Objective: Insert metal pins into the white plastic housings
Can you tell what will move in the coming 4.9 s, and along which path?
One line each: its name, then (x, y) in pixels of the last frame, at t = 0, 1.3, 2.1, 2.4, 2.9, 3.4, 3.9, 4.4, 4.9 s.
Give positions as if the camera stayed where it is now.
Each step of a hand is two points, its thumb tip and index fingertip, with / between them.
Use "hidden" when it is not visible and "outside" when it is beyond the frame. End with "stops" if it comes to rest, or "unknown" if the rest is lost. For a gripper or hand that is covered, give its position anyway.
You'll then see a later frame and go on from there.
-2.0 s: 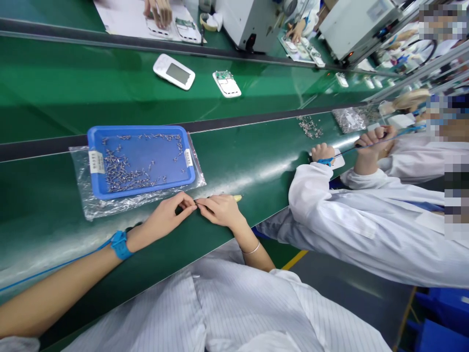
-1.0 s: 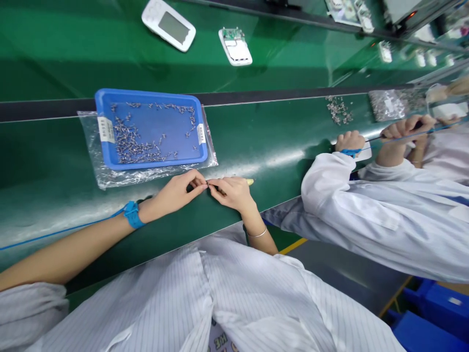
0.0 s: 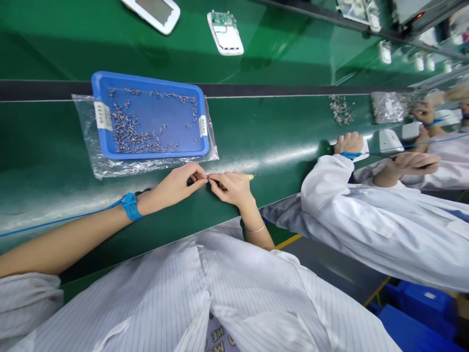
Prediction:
white plastic housing: hidden (212, 204) (228, 196) stops
small metal pin: (208, 178) (211, 204) hidden hidden hidden hidden hidden hidden hidden
left hand: (208, 181)/(205, 180) (213, 206)/(221, 177) (222, 209)/(226, 185) (225, 210)/(228, 179) stops
right hand: (212, 180)/(209, 178) (213, 210)/(214, 210) (220, 196)/(222, 198) (219, 194)/(222, 200) (234, 198)/(233, 197) (219, 201)/(219, 201) (219, 197)/(221, 198) stops

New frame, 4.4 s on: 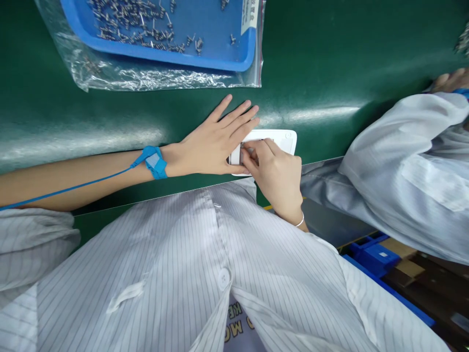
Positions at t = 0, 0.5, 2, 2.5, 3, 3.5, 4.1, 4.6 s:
yellow-handled pressing tool: hidden hidden hidden (299, 168) (264, 135) (248, 150) (282, 160) (298, 165)
white plastic housing: (262, 151) (263, 151) (266, 150) (266, 151) (252, 151) (272, 152) hidden hidden
left hand: (252, 170)/(266, 119) (252, 170)/(263, 124) (251, 170)/(260, 123) (250, 143)/(259, 126) (250, 145)/(263, 125) (242, 160)/(260, 125) (246, 114)/outside unknown
right hand: (247, 148)/(248, 150) (248, 148)/(253, 149) (249, 148)/(248, 151) (381, 162)/(288, 173) (366, 83)/(268, 102) (220, 193)/(231, 193) (302, 111)/(296, 127) (272, 115)/(271, 126)

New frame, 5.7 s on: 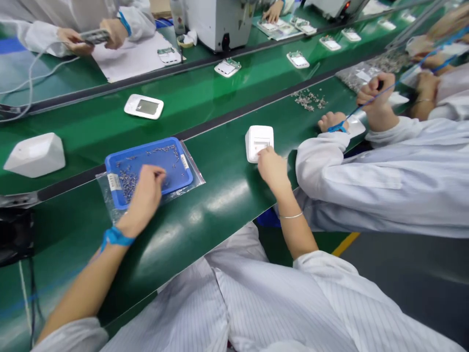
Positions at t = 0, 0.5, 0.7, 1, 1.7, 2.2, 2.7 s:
yellow-handled pressing tool: hidden hidden hidden hidden (259, 241) (259, 235) (258, 223)
white plastic housing: (259, 143) (220, 205) stops
left hand: (164, 178)/(166, 175) (195, 213)/(203, 210) (191, 206)/(197, 202) (193, 207)/(196, 199) (192, 211)/(198, 200) (203, 224)/(208, 213) (208, 217)/(206, 201)
right hand: (261, 159)/(259, 155) (205, 212)/(202, 209) (218, 203)/(212, 200) (242, 236)/(240, 237) (231, 234)/(228, 235) (240, 261)/(240, 258) (210, 210)/(217, 208)

